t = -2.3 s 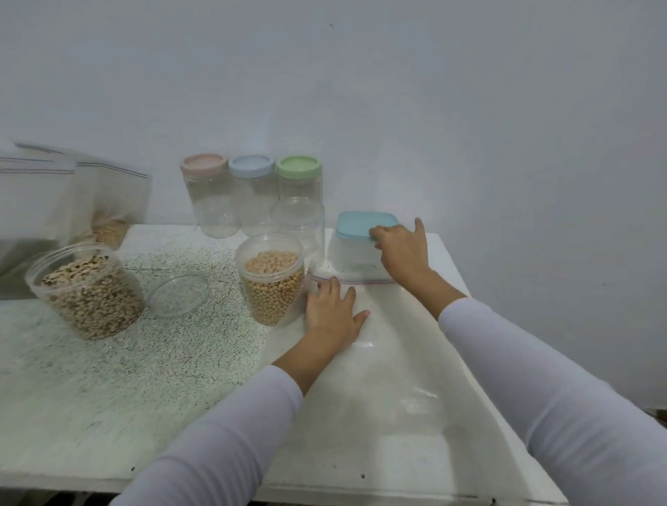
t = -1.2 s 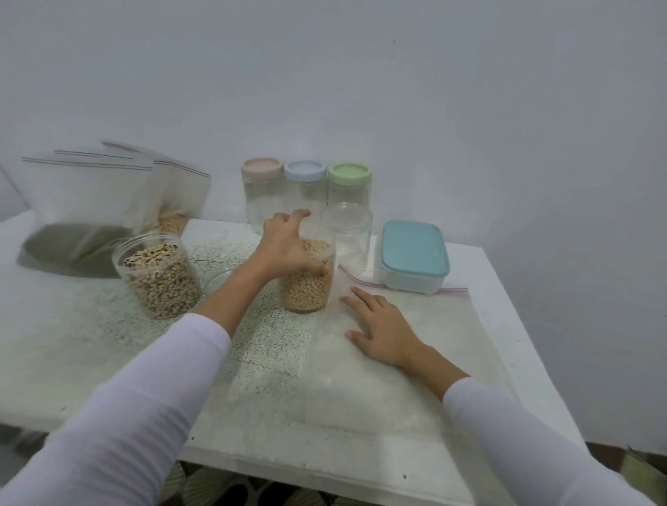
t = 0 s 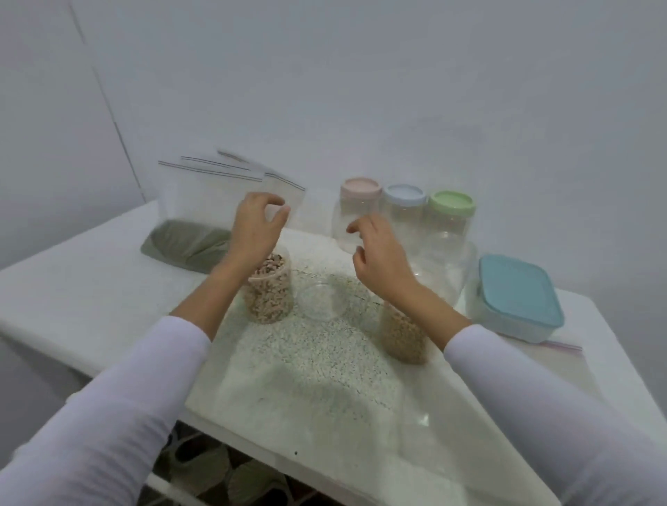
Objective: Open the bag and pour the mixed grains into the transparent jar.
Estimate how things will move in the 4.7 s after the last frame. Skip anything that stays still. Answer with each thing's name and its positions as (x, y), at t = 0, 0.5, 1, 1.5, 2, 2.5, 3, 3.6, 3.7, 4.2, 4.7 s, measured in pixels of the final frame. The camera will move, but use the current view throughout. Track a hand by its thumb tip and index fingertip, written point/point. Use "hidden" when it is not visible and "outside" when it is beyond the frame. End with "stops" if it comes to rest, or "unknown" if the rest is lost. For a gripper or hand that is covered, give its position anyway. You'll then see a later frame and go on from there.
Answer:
clear jar of speckled mixed grains: (268, 288) (247, 275) (242, 279) (244, 277) (245, 277) (248, 278) (243, 278) (304, 331) (324, 340) (362, 330) (362, 330)
clear round lid: (322, 302) (311, 297) (250, 249) (245, 252) (251, 257) (250, 257) (248, 257) (311, 305) (330, 314) (369, 321) (369, 321)
transparent jar for mung beans: (446, 269) (446, 269) (446, 269) (446, 269) (446, 269) (446, 269) (446, 269) (446, 269) (446, 269) (446, 269) (427, 260)
clear round lid: (450, 250) (450, 250) (450, 250) (450, 250) (450, 250) (450, 250) (450, 250) (450, 250) (450, 250) (450, 250) (432, 243)
left hand: (285, 206)/(282, 201) (255, 238)/(262, 234) (241, 226)/(257, 237) (245, 251)/(257, 250) (220, 237)/(259, 251) (223, 243)/(254, 253) (227, 243)/(254, 251) (296, 282)/(315, 294) (312, 289)/(334, 302) (336, 296)/(349, 291) (328, 272)/(334, 262)
right hand: (363, 246)/(352, 230) (296, 317)/(297, 272) (250, 260)/(269, 243) (244, 284)/(258, 256) (230, 284)/(261, 256) (255, 249)/(273, 225) (226, 277)/(246, 229) (277, 336)/(301, 280) (297, 348)/(317, 288) (349, 257)/(367, 245) (397, 244)/(411, 233)

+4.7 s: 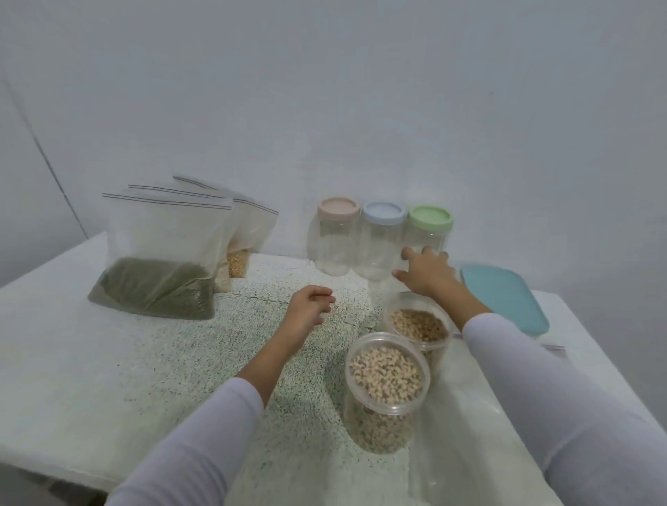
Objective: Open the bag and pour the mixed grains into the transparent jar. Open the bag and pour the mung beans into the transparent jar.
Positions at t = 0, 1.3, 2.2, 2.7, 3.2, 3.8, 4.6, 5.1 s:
transparent jar for mung beans: (422, 280) (198, 327) (193, 332) (192, 334) (203, 326) (209, 323) (212, 317) (212, 317)
clear round lid: (427, 263) (179, 292) (168, 303) (167, 306) (202, 256) (238, 353) (231, 378) (255, 356)
left hand: (326, 304)/(330, 293) (211, 338)/(187, 294) (205, 341)/(187, 292) (202, 344)/(183, 292) (204, 344)/(189, 299) (217, 341)/(191, 296) (242, 382)/(222, 346) (255, 362)/(239, 335)
right hand: (393, 268)/(404, 254) (144, 299)/(186, 270) (143, 322)/(159, 287) (159, 339)/(148, 291) (207, 246)/(200, 227) (246, 287)/(247, 316) (272, 294)/(255, 319) (256, 310)/(259, 330)

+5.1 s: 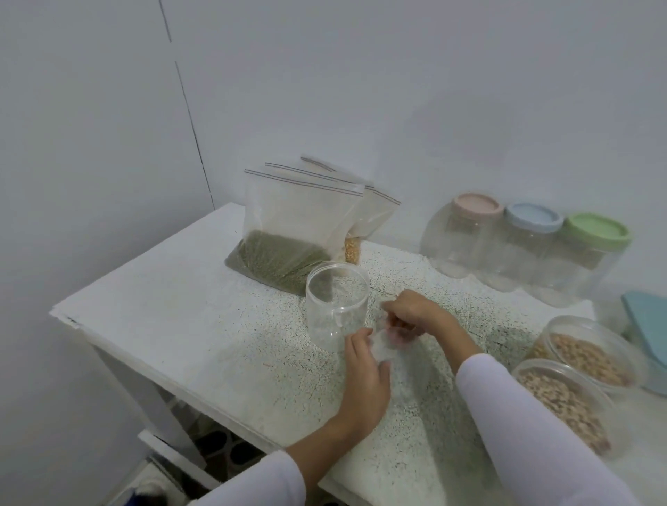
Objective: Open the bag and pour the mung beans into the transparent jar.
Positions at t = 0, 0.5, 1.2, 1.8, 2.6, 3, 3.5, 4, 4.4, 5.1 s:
clear round lid: (398, 353) (418, 340) (421, 343) hidden hidden hidden hidden hidden hidden hidden
zip bag of green mung beans: (294, 233) (294, 233) (294, 233) (276, 237) (243, 246) (243, 248) (237, 245) (241, 253) (241, 256) (242, 259)
left hand: (386, 356)/(372, 325) (403, 338)/(401, 312) (268, 190)/(275, 186) (253, 159)/(257, 188) (225, 181)/(230, 190) (223, 187)/(229, 193) (216, 179)/(217, 184) (228, 183)/(228, 196) (219, 195)/(223, 204) (219, 190)/(217, 195)
right hand: (385, 302)/(389, 323) (429, 317)/(428, 321) (310, 180)/(310, 178) (259, 182)/(266, 183) (228, 185)/(228, 187) (220, 185)/(226, 186) (228, 173)/(227, 184) (228, 187)/(228, 191) (231, 192)/(234, 184) (238, 192)/(234, 192)

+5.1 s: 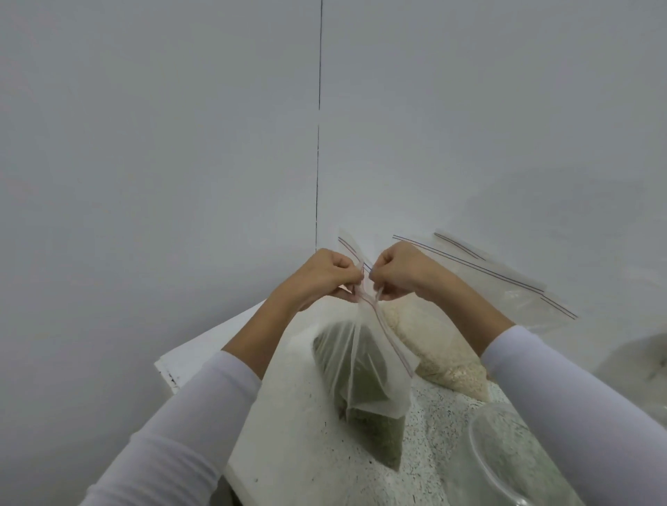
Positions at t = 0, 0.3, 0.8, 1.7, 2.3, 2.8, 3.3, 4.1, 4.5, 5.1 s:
zip bag of green mung beans: (365, 365) (359, 363) (357, 363) (359, 360) (368, 341) (370, 360) (365, 364) (367, 363) (370, 354) (385, 276)
left hand: (357, 277)/(356, 286) (320, 284)/(322, 287) (290, 284)/(288, 290) (340, 269)/(352, 269) (276, 247)/(282, 243) (289, 285)/(295, 276) (306, 280)/(305, 270) (323, 268)/(319, 272) (332, 251)/(327, 256) (272, 276)/(293, 267)
right hand: (375, 282)/(373, 283) (395, 279)/(388, 285) (432, 279)/(434, 282) (383, 286)/(385, 296) (465, 252)/(468, 263) (450, 252)/(452, 268) (334, 252)/(358, 294) (310, 285)/(331, 295) (337, 282)/(343, 284) (369, 172)/(374, 187)

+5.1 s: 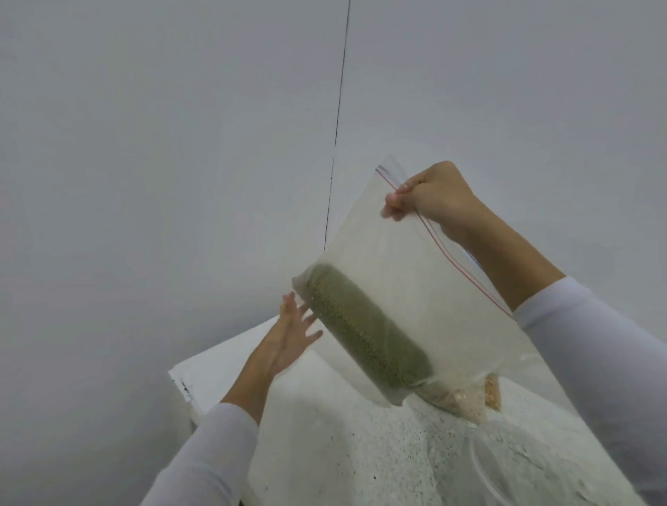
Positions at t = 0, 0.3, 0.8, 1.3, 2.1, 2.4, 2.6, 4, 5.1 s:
zip bag of green mung beans: (401, 292) (395, 287) (390, 268) (394, 259) (416, 278) (425, 302) (427, 302) (448, 330) (456, 333)
left hand: (296, 289)/(309, 284) (306, 287)/(339, 282) (319, 250)/(326, 247) (320, 227)/(327, 235) (331, 218)/(343, 229) (342, 236)/(351, 243) (338, 235)/(348, 244) (354, 232)/(362, 240) (360, 232)/(373, 241)
right hand: (388, 203)/(393, 216) (384, 190)/(389, 201) (406, 168)/(406, 184) (431, 159)/(430, 178) (484, 184)/(485, 196) (498, 210)/(499, 223) (500, 213)/(499, 226) (558, 280)/(564, 292) (589, 273)/(591, 289)

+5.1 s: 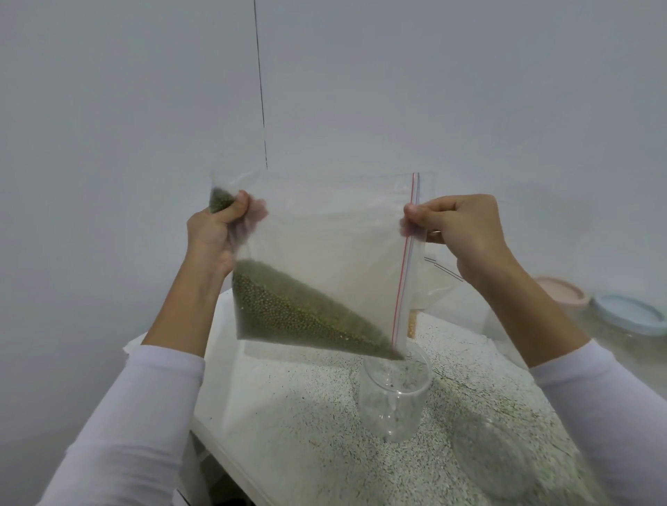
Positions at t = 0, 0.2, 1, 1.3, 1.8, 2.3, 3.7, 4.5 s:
zip bag of green mung beans: (323, 265) (323, 265) (310, 265) (307, 262) (306, 258) (303, 254) stops
left hand: (250, 197)/(251, 202) (249, 192)/(252, 196) (246, 191)/(245, 193) (242, 187)/(241, 190) (242, 186)/(241, 188) (237, 183)/(234, 183) (237, 185)/(235, 187) (240, 181)/(240, 183)
right hand: (404, 206)/(407, 217) (406, 207)/(409, 216) (390, 206)/(393, 215) (390, 203)/(393, 211) (386, 200)/(389, 209) (381, 196)/(384, 204) (368, 198)/(373, 205) (375, 196)/(380, 202)

